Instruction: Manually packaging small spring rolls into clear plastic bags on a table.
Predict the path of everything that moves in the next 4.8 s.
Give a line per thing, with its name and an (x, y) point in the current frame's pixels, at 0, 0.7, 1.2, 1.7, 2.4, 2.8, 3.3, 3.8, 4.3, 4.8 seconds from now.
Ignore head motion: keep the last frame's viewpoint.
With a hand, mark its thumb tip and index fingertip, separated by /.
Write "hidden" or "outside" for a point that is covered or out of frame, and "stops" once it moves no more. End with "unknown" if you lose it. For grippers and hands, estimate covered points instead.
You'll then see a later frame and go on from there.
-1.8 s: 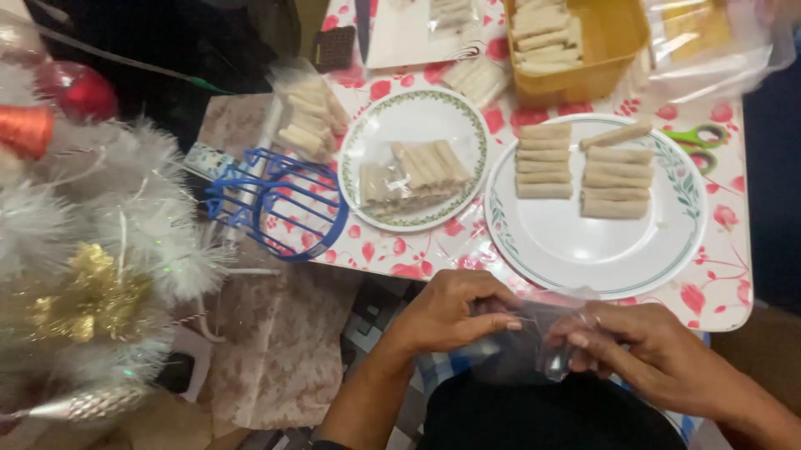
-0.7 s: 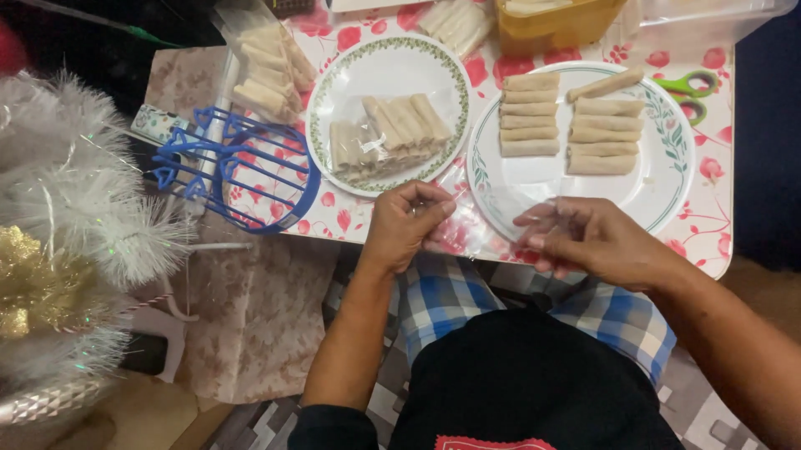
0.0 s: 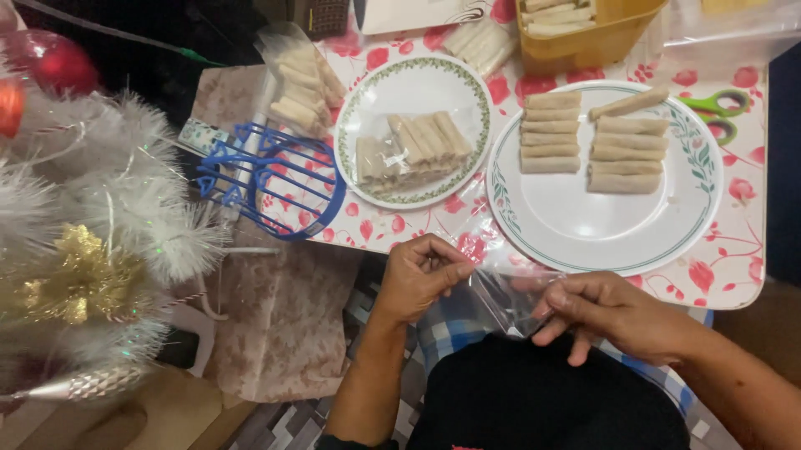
clear plastic bag: (507, 290) (503, 292) (496, 309) (510, 313) (492, 291) (477, 282) (489, 292) (495, 293) (479, 273) (472, 246)
left hand: (472, 269)/(462, 264) (380, 257)/(442, 240) (409, 274)/(498, 257) (460, 317)/(516, 267) (449, 272)/(487, 257) (432, 263)/(474, 246) (393, 241)/(477, 228) (469, 284)/(535, 265) (453, 277)/(524, 248) (448, 262)/(512, 229)
right hand: (549, 298)/(535, 319) (564, 277)/(536, 296) (562, 294)/(530, 307) (557, 315)/(545, 310) (542, 308)/(519, 268) (542, 297)/(512, 254) (541, 301)/(521, 304) (546, 294)/(531, 300) (555, 254)/(538, 237) (565, 97)/(556, 79)

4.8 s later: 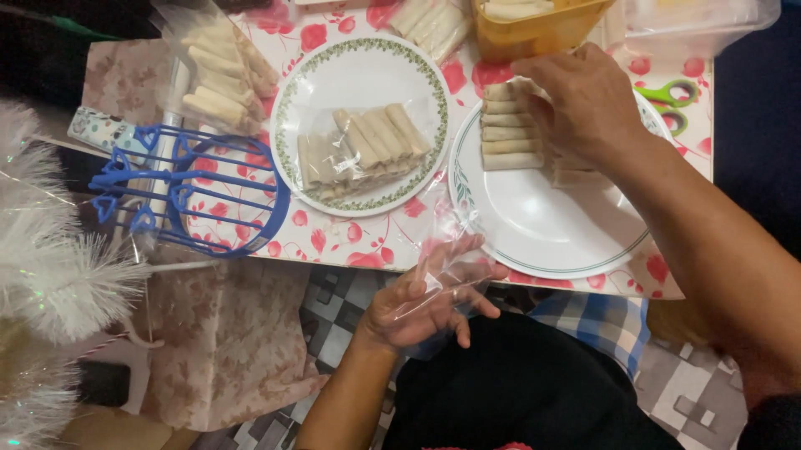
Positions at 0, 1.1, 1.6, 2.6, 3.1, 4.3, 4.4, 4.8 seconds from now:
clear plastic bag: (441, 265) (442, 260) (449, 263) (449, 274) (470, 292) (521, 275) (529, 272) (524, 260)
small spring roll: (507, 91) (541, 99) (545, 164) (538, 199) (536, 222) (567, 218) (566, 215) (577, 218)
left hand: (417, 289)/(481, 240) (420, 289)/(483, 241) (431, 298)/(494, 242) (423, 296)/(491, 243) (444, 323)/(513, 273) (495, 288)/(511, 285) (494, 278)/(513, 276) (505, 252)/(520, 260)
right hand: (527, 90)/(517, 69) (547, 106)/(545, 88) (544, 169)/(530, 151) (535, 216)/(520, 197) (534, 238)/(516, 208) (561, 234)/(558, 200) (562, 231)/(559, 187) (561, 235)/(544, 201)

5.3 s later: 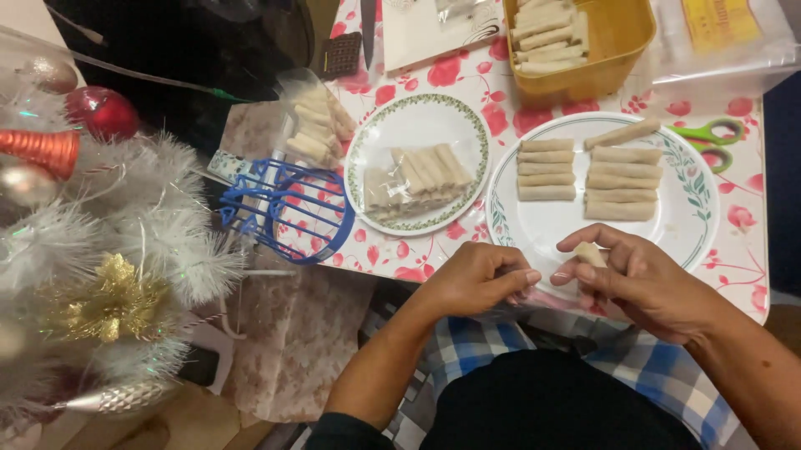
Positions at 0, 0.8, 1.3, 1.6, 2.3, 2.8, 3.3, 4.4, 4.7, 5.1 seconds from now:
clear plastic bag: (548, 290) (544, 288) (547, 292) (552, 297) (547, 297) (546, 296) (550, 292) (558, 292) (565, 280) (567, 278)
small spring roll: (589, 257) (595, 260) (592, 260) (593, 261) (595, 261) (593, 261) (599, 259) (596, 257) (620, 235) (614, 209)
left hand: (538, 277)/(530, 293) (531, 278)/(539, 243) (538, 279)/(548, 239) (552, 285)/(565, 241) (538, 263)/(548, 265) (543, 261)/(556, 250) (540, 255)/(551, 256) (544, 266)/(558, 275) (541, 263)/(550, 269) (542, 260)/(551, 266)
right hand: (576, 270)/(564, 252) (557, 296)/(559, 258) (551, 292)/(550, 257) (551, 300)/(554, 258) (552, 301)/(557, 258) (554, 301)/(559, 258) (559, 290)/(563, 257) (551, 295)/(557, 250) (585, 238)/(583, 213) (604, 218)/(595, 180)

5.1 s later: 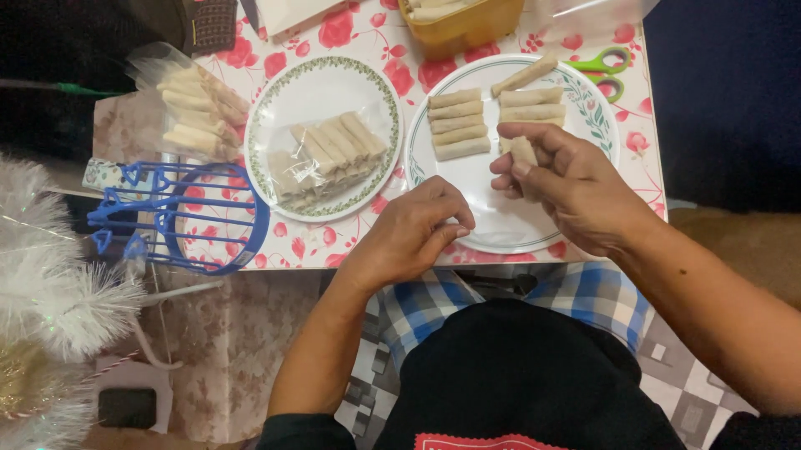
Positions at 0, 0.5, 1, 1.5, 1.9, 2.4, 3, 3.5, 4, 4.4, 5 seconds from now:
small spring roll: (523, 157) (508, 177) (501, 201) (500, 222) (495, 224) (501, 228) (504, 220) (502, 220) (502, 228) (502, 235) (503, 241)
left hand: (463, 223)/(473, 228) (471, 223)/(478, 227) (477, 223)/(484, 227) (482, 218)/(492, 219) (482, 216)/(484, 212) (467, 208)/(473, 197) (471, 203)/(476, 176) (469, 204)/(479, 187) (458, 204)/(476, 191) (485, 222)/(485, 204) (478, 215)/(493, 188)
right hand: (515, 169)/(501, 130) (492, 196)/(496, 146) (487, 219)/(495, 170) (488, 239)/(488, 204) (489, 252)/(487, 211) (490, 249)/(485, 208) (501, 240)/(492, 200) (501, 237)/(485, 206) (505, 242)/(483, 214) (506, 249)/(482, 219) (507, 248)/(492, 230)

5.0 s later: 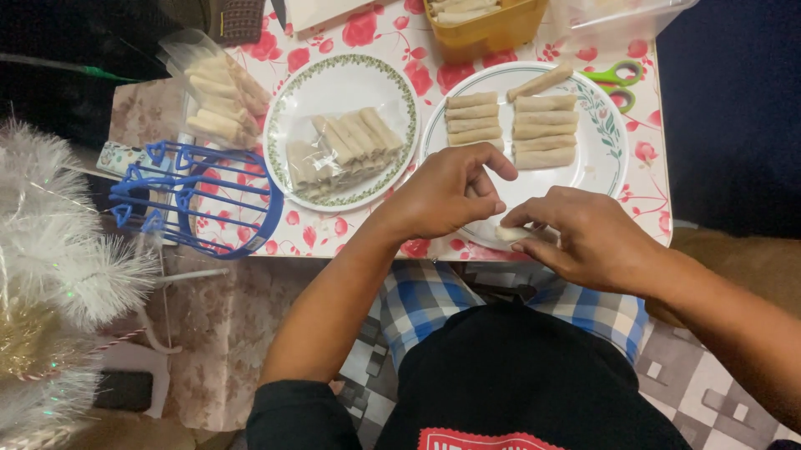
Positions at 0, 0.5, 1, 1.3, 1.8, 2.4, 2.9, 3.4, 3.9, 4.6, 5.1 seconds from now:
clear plastic bag: (501, 230) (502, 222) (502, 226) (504, 225) (509, 221) (508, 211) (512, 207) (517, 203) (522, 197) (536, 166) (524, 169)
small spring roll: (518, 233) (522, 216) (522, 214) (521, 216) (523, 212) (523, 197) (525, 190) (529, 190) (535, 184) (543, 178) (517, 179)
left hand: (496, 205)/(511, 180) (512, 177)/(525, 156) (507, 189)/(526, 180) (483, 206)/(507, 191) (492, 191)/(496, 192) (497, 172)/(497, 172) (491, 168)/(498, 168) (495, 162)/(500, 161) (501, 154)/(502, 150) (504, 120)/(502, 119) (501, 120)/(495, 117)
right hand: (522, 240)/(508, 222) (527, 223)/(514, 208) (530, 217)/(521, 209) (535, 216)/(525, 204) (546, 208)/(534, 198) (549, 203)/(540, 184) (557, 186)/(552, 179) (556, 188)/(552, 178) (561, 180)/(561, 174) (570, 152)/(578, 152) (565, 153)/(570, 152)

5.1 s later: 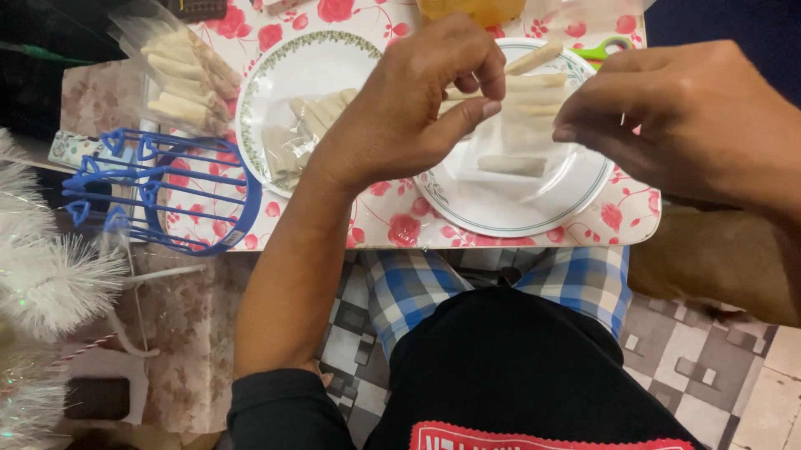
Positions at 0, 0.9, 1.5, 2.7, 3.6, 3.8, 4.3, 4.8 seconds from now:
clear plastic bag: (519, 153) (517, 145) (500, 146) (483, 142) (496, 190) (500, 180) (490, 162) (497, 140)
small spring roll: (512, 164) (517, 162) (486, 165) (464, 169) (474, 164) (476, 157) (473, 151) (481, 152)
left hand: (496, 99)/(491, 96) (481, 99)/(475, 94) (476, 96)/(471, 98) (482, 125)/(474, 117) (478, 218)/(474, 211) (479, 212)/(472, 210) (467, 187)/(459, 190) (465, 147)/(456, 142)
right hand: (561, 134)/(566, 133) (549, 108)/(559, 113) (542, 110)/(562, 112) (541, 118)/(542, 117) (538, 233)/(520, 201) (530, 95)/(529, 79) (456, 81)/(474, 80) (456, 88)/(460, 68)

